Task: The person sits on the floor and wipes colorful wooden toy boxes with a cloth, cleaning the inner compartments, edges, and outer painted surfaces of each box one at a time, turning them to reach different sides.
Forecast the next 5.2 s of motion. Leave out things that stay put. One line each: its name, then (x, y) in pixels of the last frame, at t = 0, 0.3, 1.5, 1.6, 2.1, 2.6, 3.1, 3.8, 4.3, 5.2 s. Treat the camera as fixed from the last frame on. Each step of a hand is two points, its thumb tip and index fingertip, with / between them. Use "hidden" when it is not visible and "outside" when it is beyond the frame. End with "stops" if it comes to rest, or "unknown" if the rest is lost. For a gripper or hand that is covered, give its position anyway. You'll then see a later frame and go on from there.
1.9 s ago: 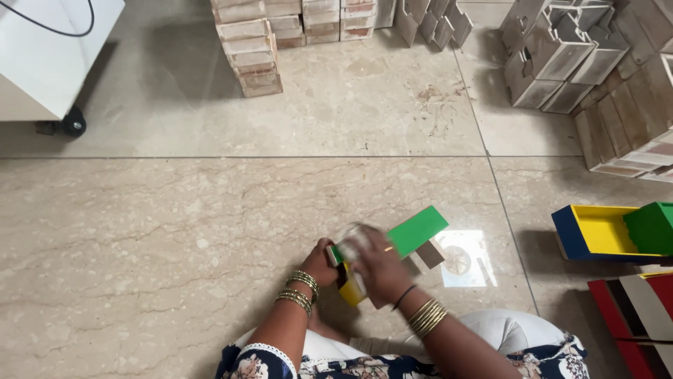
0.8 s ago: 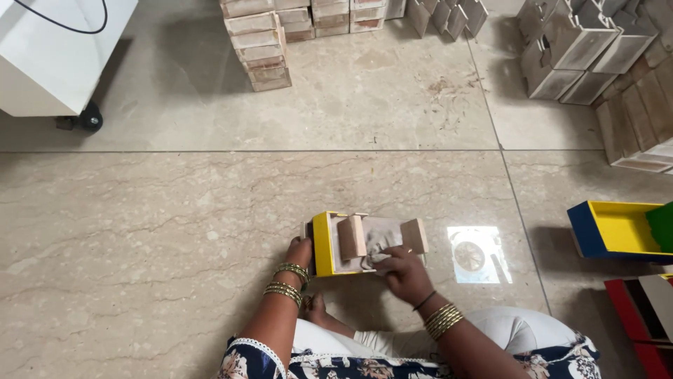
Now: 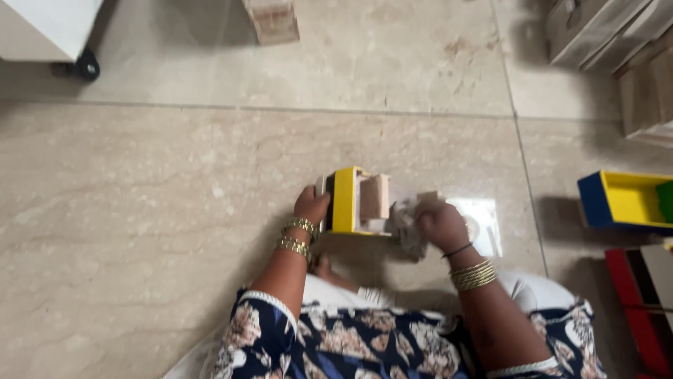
green, yellow and red wooden toy truck box: (376, 204) (377, 203) (380, 204) (378, 203) (376, 204) (374, 203) (377, 214) (367, 209) stops
off-white wiping cloth: (409, 224) (406, 200) (430, 233) (400, 221) (403, 233) (375, 223) (405, 238) (398, 218) (412, 260) (376, 222)
left hand: (329, 191)/(323, 190) (335, 191)/(328, 193) (327, 191)/(324, 189) (327, 192)/(323, 190) (323, 192)/(318, 192) (322, 193)/(317, 193) (325, 198)/(322, 190) (310, 193)/(310, 190) (305, 196)/(305, 196) (308, 194)/(305, 195)
right hand: (423, 215)/(417, 216) (411, 219)/(407, 201) (442, 235)/(431, 221) (404, 240)/(403, 228) (415, 237)/(417, 238) (379, 243)/(378, 236) (429, 223)/(423, 223) (397, 243)/(393, 244) (412, 265)/(416, 250) (386, 240)/(376, 233)

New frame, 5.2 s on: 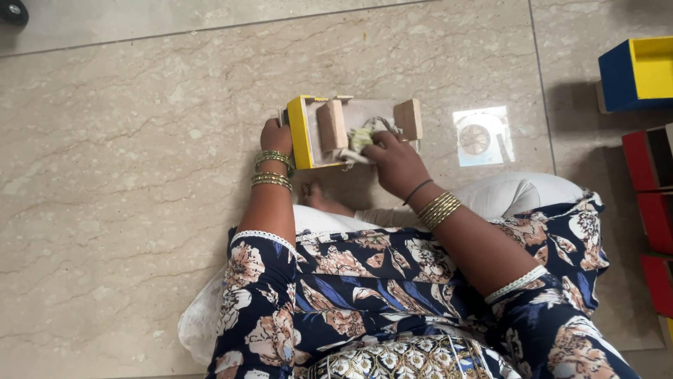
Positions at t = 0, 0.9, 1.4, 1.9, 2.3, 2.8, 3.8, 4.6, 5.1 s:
off-white wiping cloth: (365, 141) (384, 177) (384, 137) (428, 111) (430, 114) (479, 75) (553, 109) (396, 175) (512, 188)
left hand: (290, 122)/(288, 123) (289, 120)/(287, 115) (288, 121)/(285, 118) (297, 119)/(294, 107) (296, 118)/(292, 109) (297, 121)/(293, 113) (288, 119)/(288, 120) (292, 116)/(289, 112) (292, 114)/(287, 112)
right hand: (378, 159)/(367, 153) (397, 184)/(387, 178) (382, 155)/(379, 130) (445, 126)/(434, 104) (434, 108)/(420, 101) (495, 84)/(496, 57) (519, 172)/(522, 156) (407, 198)/(409, 191) (428, 183)/(418, 175)

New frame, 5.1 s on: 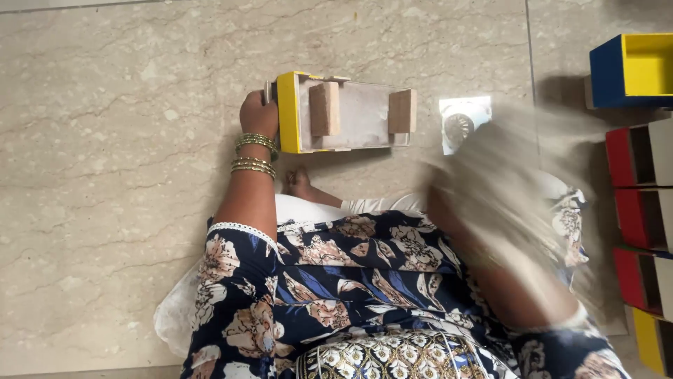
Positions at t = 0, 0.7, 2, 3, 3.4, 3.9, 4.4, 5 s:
green, yellow and red wooden toy truck box: (344, 114) (348, 122) (362, 123) (356, 123) (359, 128) (356, 127) (355, 130) (353, 123)
off-white wiping cloth: (503, 184) (474, 190) (654, 270) (358, 96) (361, 144) (343, 140) (380, 131) (379, 127)
left hand: (276, 97)/(272, 94) (302, 99)/(292, 81) (337, 132)/(360, 129) (313, 111)/(298, 95) (311, 105)/(297, 94) (300, 103)/(294, 87) (296, 96)/(293, 83) (300, 103)/(294, 85)
right hand: (418, 177)/(408, 167) (422, 174)/(420, 159) (653, 209)/(671, 216) (357, 137)/(363, 101) (379, 173)/(370, 157) (358, 174)/(344, 157) (375, 147)/(379, 135) (371, 145)/(384, 116)

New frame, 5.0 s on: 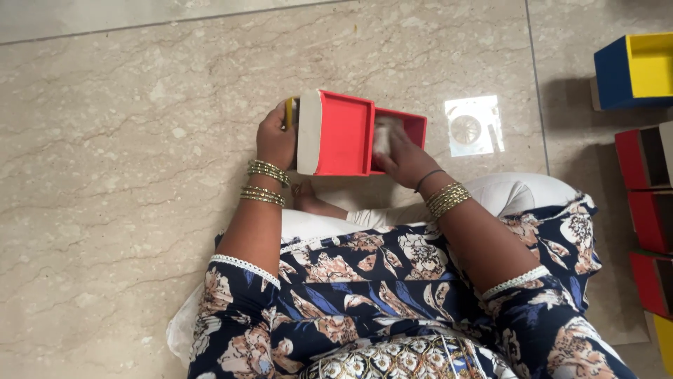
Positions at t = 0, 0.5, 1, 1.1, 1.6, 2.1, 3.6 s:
green, yellow and red wooden toy truck box: (356, 135) (356, 149) (353, 147) (354, 147) (354, 150) (356, 139) (341, 139)
off-white wiping cloth: (383, 137) hidden hidden hidden (375, 162) (384, 149) (418, 136)
left hand: (303, 117)/(297, 99) (307, 122)/(294, 97) (301, 119)/(289, 98) (300, 117)/(289, 98) (304, 120)/(289, 97) (303, 119)/(291, 97) (286, 128)/(278, 97)
right hand: (375, 155)/(387, 126) (370, 177)/(356, 169) (365, 178)/(357, 172) (362, 175)/(351, 167) (372, 177)/(367, 171) (380, 160)/(390, 161) (405, 102)/(404, 105)

